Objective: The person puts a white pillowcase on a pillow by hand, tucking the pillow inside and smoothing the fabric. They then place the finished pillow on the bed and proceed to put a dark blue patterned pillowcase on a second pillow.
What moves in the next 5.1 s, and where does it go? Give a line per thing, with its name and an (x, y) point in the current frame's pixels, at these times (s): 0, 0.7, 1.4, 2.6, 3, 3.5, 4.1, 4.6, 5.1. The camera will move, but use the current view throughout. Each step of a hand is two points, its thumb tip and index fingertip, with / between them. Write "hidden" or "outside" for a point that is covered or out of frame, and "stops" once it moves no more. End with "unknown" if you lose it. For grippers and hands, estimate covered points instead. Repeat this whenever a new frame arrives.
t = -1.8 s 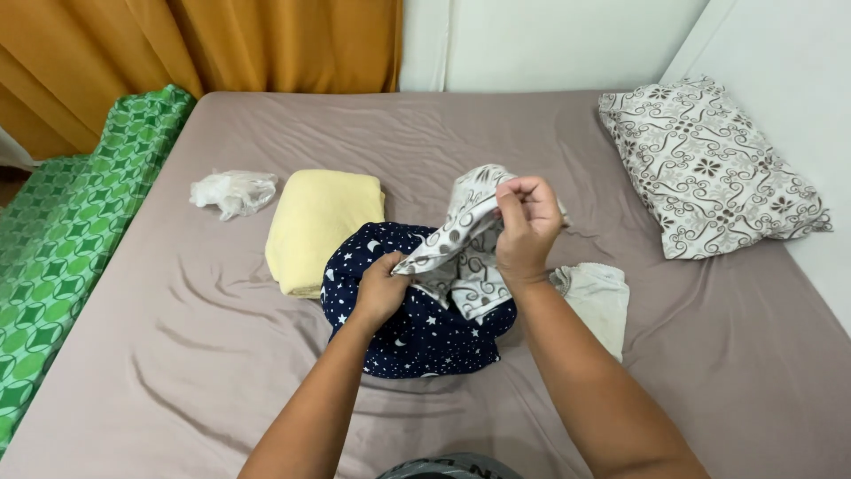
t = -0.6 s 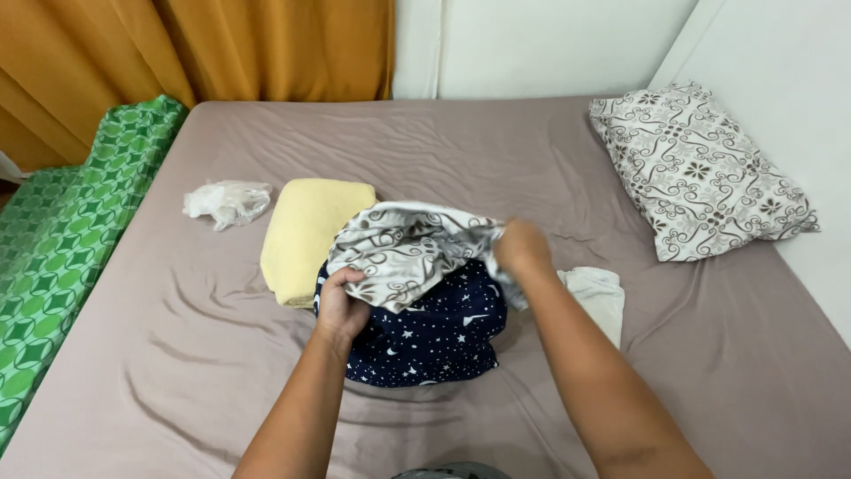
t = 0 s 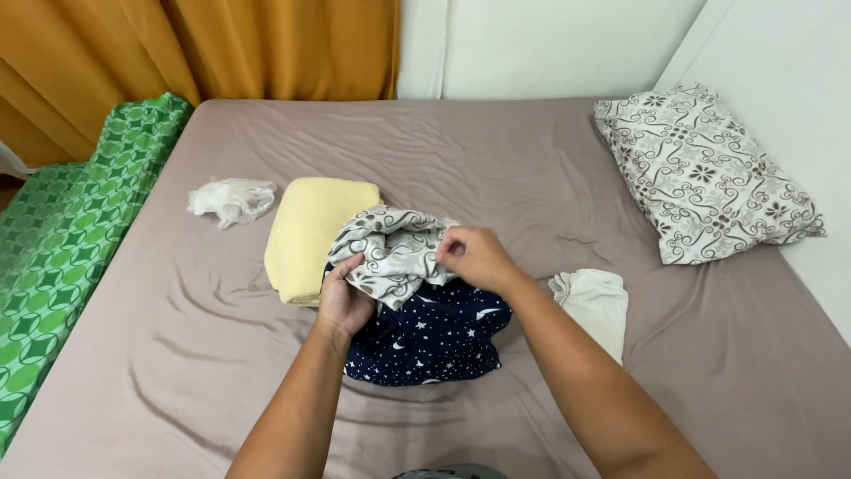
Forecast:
white pillowcase with brown swirls: (395, 251) (398, 253) (420, 232) (407, 249) (407, 224) (420, 211) (418, 238) (415, 250) (432, 248)
left hand: (359, 255)/(374, 242) (357, 246)/(384, 239) (395, 294)/(406, 275) (376, 291)/(391, 254) (367, 269)/(381, 241) (377, 251)/(391, 235) (389, 259)/(409, 241) (410, 289)/(415, 270) (390, 291)/(389, 289)
right hand: (438, 258)/(441, 257) (437, 238)/(431, 240) (483, 173)/(475, 167) (479, 266)/(468, 253) (490, 206)/(490, 209) (470, 173)/(472, 176) (436, 215)/(431, 218) (422, 274)/(455, 226) (511, 173)/(502, 174)

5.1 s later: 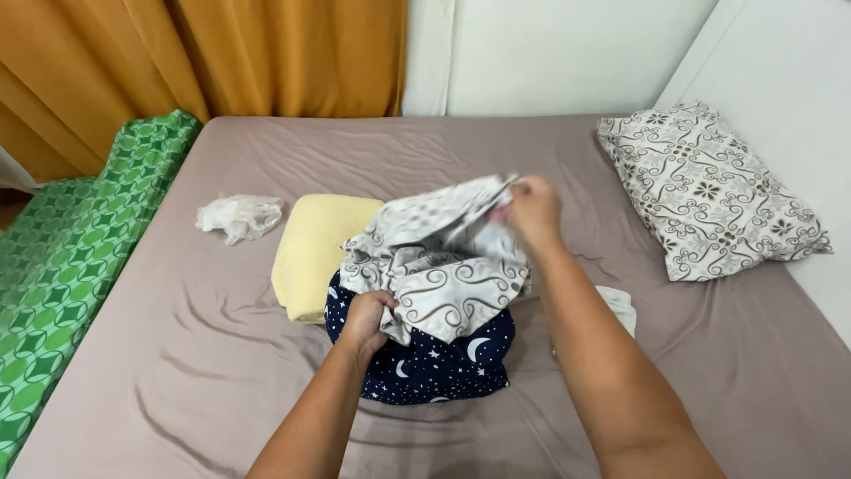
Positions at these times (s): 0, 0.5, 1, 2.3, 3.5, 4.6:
white pillowcase with brown swirls: (436, 259) (424, 271) (428, 294) (415, 262) (413, 252) (447, 253)
left hand: (394, 302)/(393, 300) (407, 297)/(421, 292) (423, 303)/(430, 301) (385, 251)/(388, 239) (404, 259)/(410, 266) (361, 295)/(343, 295)
right hand: (514, 185)/(504, 187) (435, 245)/(439, 247) (441, 278)/(452, 297) (436, 301)/(425, 285) (420, 269)/(424, 270) (564, 182)/(545, 183)

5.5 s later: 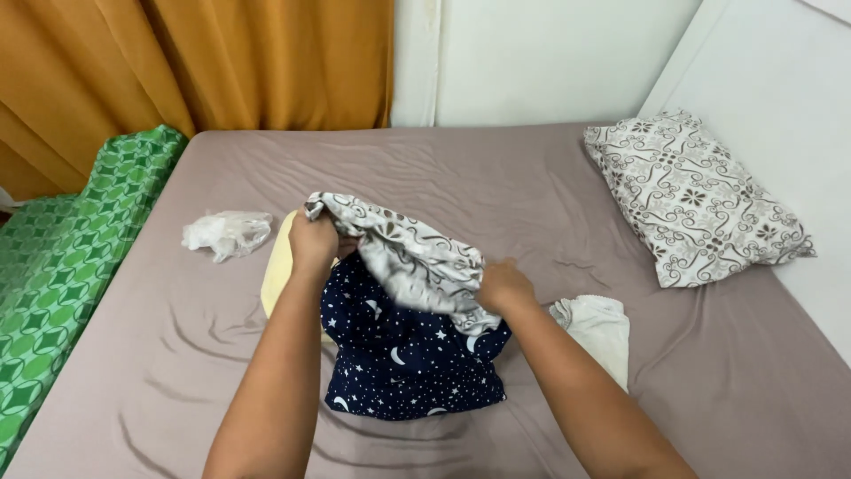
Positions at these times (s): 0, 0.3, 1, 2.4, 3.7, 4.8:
white pillowcase with brown swirls: (412, 258) (414, 222) (449, 235) (451, 266) (453, 246) (441, 241)
navy pillow with moons and stars: (412, 346) (412, 346) (419, 336) (419, 348) (437, 327) (443, 335)
left hand: (324, 204)/(336, 203) (324, 156)/(336, 138) (371, 267)/(365, 260) (371, 242)/(360, 234) (418, 282)/(417, 277) (424, 273)/(432, 259)
right hand: (480, 292)/(486, 277) (492, 232)/(481, 221) (524, 216)/(518, 202) (436, 326)/(428, 303) (438, 314)/(453, 268) (440, 300)/(425, 265)

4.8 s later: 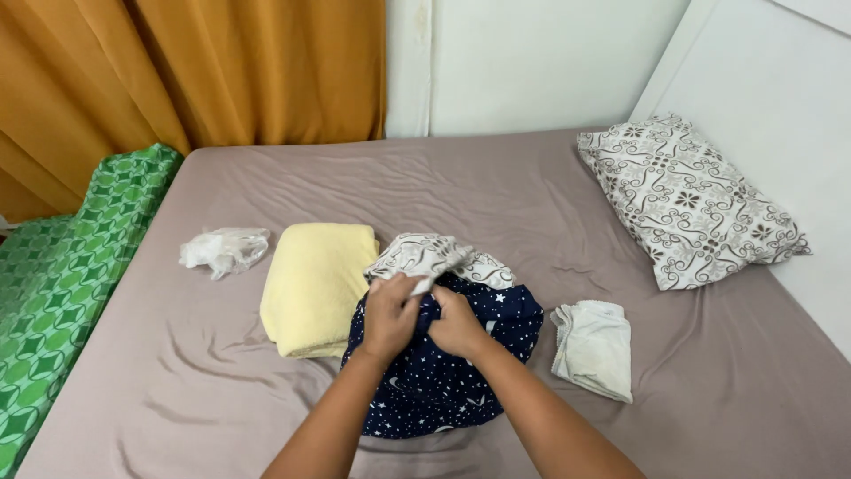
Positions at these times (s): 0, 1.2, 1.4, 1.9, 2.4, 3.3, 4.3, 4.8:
white pillowcase with brown swirls: (433, 261) (425, 266) (426, 266) (448, 267) (436, 286) (412, 288) (418, 271) (416, 267)
navy pillow with moons and stars: (439, 357) (428, 354) (430, 356) (437, 361) (432, 369) (417, 371) stops
left hand: (417, 295)/(425, 279) (397, 315)/(393, 286) (387, 312)/(388, 289) (377, 291)/(380, 286) (367, 317)/(370, 310) (369, 322)/(374, 283) (377, 300)/(367, 268) (404, 277)/(402, 270)
right hand: (434, 320)/(418, 285) (453, 266)/(442, 263) (476, 263)/(467, 260) (546, 268)/(541, 259) (505, 314)/(510, 306) (446, 313)/(436, 316) (463, 288)/(456, 287) (465, 282)/(459, 276)

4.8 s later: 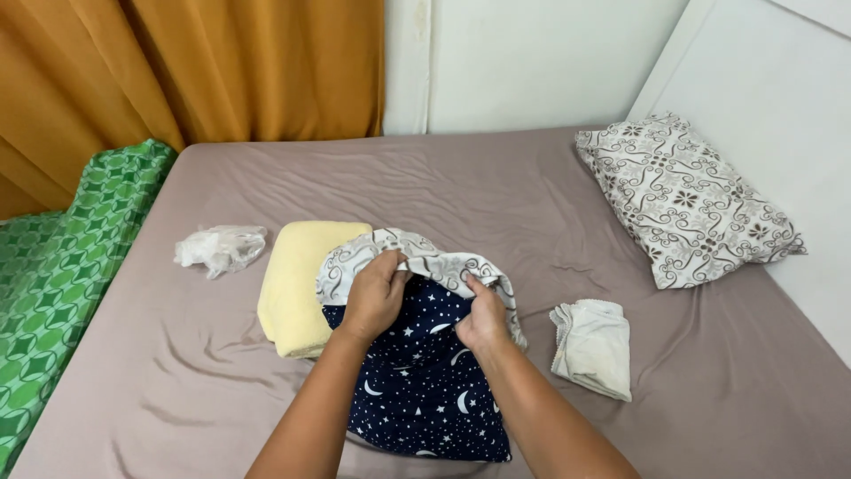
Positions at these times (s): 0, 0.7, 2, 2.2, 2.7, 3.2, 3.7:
white pillowcase with brown swirls: (418, 259) (409, 277) (426, 265) (425, 264) (415, 269) (434, 283) (434, 253)
navy pillow with moons and stars: (423, 365) (425, 374) (422, 373) (421, 376) (421, 376) (423, 385) (434, 373)
left hand: (406, 269)/(403, 262) (428, 322)/(416, 281) (406, 283)/(408, 267) (405, 286)/(410, 270) (404, 280)/(394, 266) (436, 307)/(435, 299) (415, 287)/(424, 274)
right hand: (465, 274)/(459, 269) (469, 280)/(453, 272) (467, 326)/(485, 297) (474, 296)/(495, 281) (441, 299)/(440, 289) (426, 341)/(466, 301) (465, 295)/(469, 278)

